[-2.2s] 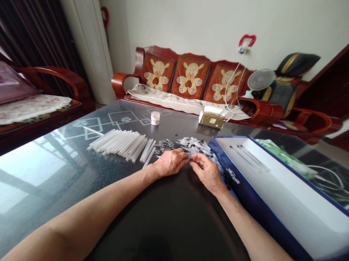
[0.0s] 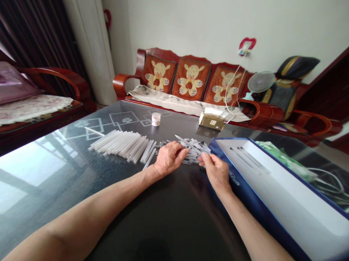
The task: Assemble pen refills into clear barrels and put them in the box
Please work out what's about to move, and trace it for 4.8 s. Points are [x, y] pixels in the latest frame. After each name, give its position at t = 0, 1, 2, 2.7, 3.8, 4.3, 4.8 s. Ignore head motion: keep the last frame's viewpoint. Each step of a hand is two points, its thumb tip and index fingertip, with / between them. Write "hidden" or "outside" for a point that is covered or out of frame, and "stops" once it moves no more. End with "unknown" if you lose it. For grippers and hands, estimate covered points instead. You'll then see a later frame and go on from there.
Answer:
clear pen barrel: [183, 151] [185, 152] [189, 159] [189, 160] [203, 155] [253, 161] [246, 160]
left hand: [188, 150]/[183, 154] [187, 154]/[190, 153] [187, 162]/[186, 165] [187, 163]/[182, 168] [190, 159]/[195, 149] [183, 156]/[188, 152] [179, 155]/[178, 156]
right hand: [202, 154]/[199, 158] [218, 173]/[215, 177] [199, 157]/[200, 156] [193, 160]/[193, 157] [212, 159]/[206, 157] [265, 169]/[262, 169] [215, 165]/[209, 161]

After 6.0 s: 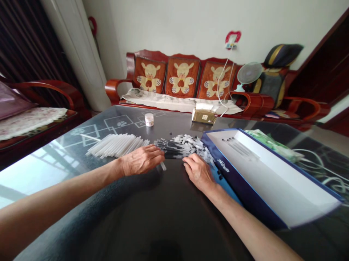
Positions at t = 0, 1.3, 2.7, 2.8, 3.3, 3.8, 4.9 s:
clear pen barrel: hidden [140, 148] [151, 153] [151, 153] [156, 154] stops
black pen refill: hidden [175, 145] [180, 149] [180, 149] [187, 149] hidden hidden
right hand: [187, 163]/[182, 160] [188, 151]/[186, 152] [185, 151]/[182, 151] [185, 152]/[182, 151] [194, 152]/[187, 148] [205, 177]/[205, 165] [203, 163]/[198, 159]

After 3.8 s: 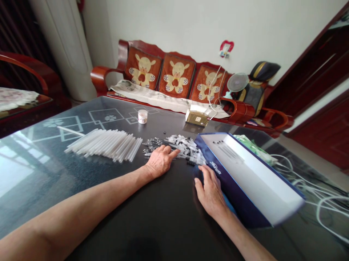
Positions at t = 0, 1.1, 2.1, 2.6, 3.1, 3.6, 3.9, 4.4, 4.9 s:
clear pen barrel: [149, 154] [148, 156] [179, 161] stops
left hand: [170, 156]/[179, 151] [171, 156]/[179, 151] [180, 164]/[180, 161] [179, 163]/[180, 160] [177, 161]/[178, 160] [178, 161]/[177, 158] [178, 160]/[175, 160] stops
right hand: [199, 178]/[199, 167] [196, 165]/[192, 160] [186, 164]/[185, 161] [184, 163]/[182, 161] [183, 160]/[180, 158] stops

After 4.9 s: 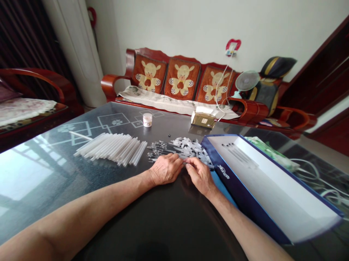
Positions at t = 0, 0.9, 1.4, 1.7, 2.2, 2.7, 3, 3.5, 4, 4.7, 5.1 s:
clear pen barrel: [183, 162] [187, 166] [173, 143] [178, 154] [180, 154] [180, 154] [180, 155] [178, 151] [180, 153] stops
left hand: [183, 166]/[181, 165] [185, 167]/[182, 167] [178, 148]/[178, 142] [180, 160]/[182, 154] [181, 161]/[184, 155] [180, 159]/[182, 154] [180, 160]/[181, 155] [176, 155]/[175, 151] [178, 155]/[173, 159] [178, 157]/[173, 161] [178, 157]/[175, 158]
right hand: [188, 163]/[185, 163] [192, 159]/[188, 164] [188, 167]/[184, 167] [208, 163]/[203, 163] [202, 160]/[198, 159] [193, 158]/[188, 153] [191, 159]/[186, 154] [187, 155]/[182, 150] [186, 153]/[183, 152] stops

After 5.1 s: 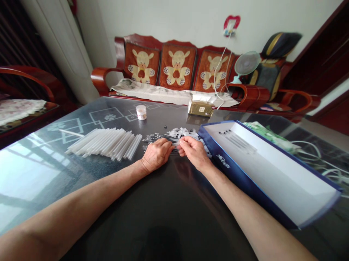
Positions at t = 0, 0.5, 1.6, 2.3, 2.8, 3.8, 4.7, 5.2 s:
clear pen barrel: [176, 145] [195, 127] hidden [232, 138] stops
clear pen barrel: [135, 147] [135, 147] [135, 147] [135, 147] [135, 147] [132, 153] [139, 139] [147, 128]
left hand: [174, 147]/[171, 149] [172, 147]/[178, 133] [165, 142]/[172, 135] [170, 144]/[170, 137] [169, 143]/[170, 139] [140, 137]/[138, 141] [137, 147]/[135, 148] [144, 134]/[150, 133]
right hand: [180, 142]/[179, 144] [214, 131]/[210, 132] [214, 133]/[212, 133] [189, 154]/[191, 143] [188, 150]/[189, 140] [177, 155]/[173, 154] [178, 155]/[174, 153] [177, 155]/[172, 155]

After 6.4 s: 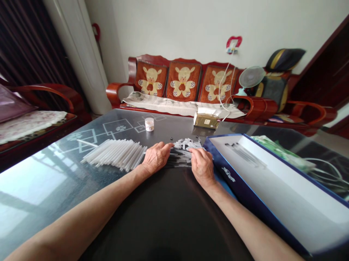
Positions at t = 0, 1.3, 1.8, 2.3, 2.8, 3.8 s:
clear pen barrel: [170, 146] [142, 148] [144, 148] [145, 149] [141, 152] [145, 152]
black pen refill: [184, 149] [178, 145] [177, 147] [178, 148] [169, 147] [175, 148]
right hand: [194, 154]/[188, 149] [189, 148]/[185, 146] [184, 150]/[179, 147] [183, 150]/[180, 148] [171, 162]/[170, 160] [197, 155]/[194, 155]

